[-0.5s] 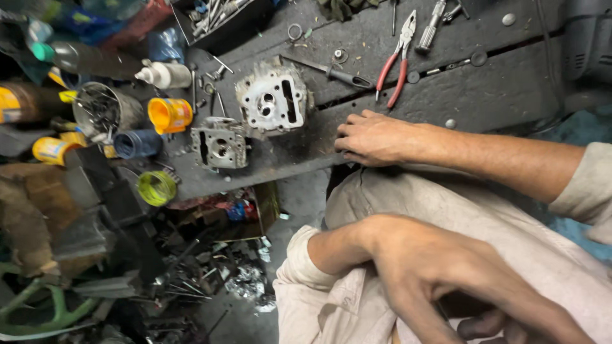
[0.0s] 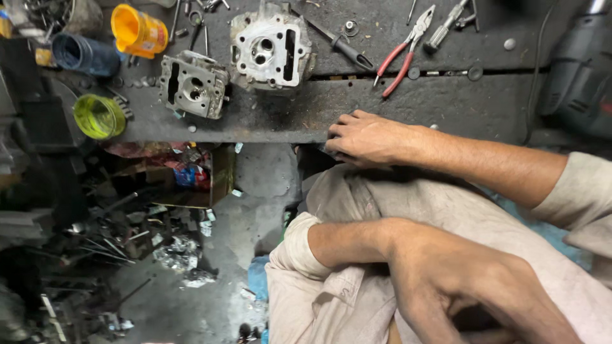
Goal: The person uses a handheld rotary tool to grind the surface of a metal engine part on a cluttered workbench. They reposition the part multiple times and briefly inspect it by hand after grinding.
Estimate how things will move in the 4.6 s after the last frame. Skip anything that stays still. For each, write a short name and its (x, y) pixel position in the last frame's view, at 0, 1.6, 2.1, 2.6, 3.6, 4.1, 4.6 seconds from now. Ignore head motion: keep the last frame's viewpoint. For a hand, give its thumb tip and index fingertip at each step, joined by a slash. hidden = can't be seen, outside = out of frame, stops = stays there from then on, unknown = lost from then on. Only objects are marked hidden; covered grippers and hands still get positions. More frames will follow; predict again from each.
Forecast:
left hand: outside (329, 225)/(383, 196) (282, 126)/(294, 118) (247, 157)/(246, 155) (241, 156)/(246, 152) (267, 89)/(260, 63) (340, 105)/(351, 64)

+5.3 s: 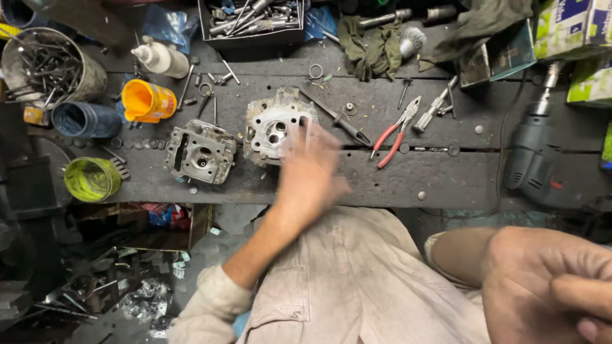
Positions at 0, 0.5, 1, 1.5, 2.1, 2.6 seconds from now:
left hand: (342, 185)/(330, 141) (306, 143)/(303, 132) (315, 145)/(305, 125) (301, 117)/(292, 115) (308, 140)/(309, 128) (307, 129)/(309, 127)
right hand: (608, 302)/(586, 305) (603, 293)/(588, 293) (597, 286)/(578, 290) (591, 283)/(579, 289) (595, 274)/(587, 282) (599, 280)/(593, 290)

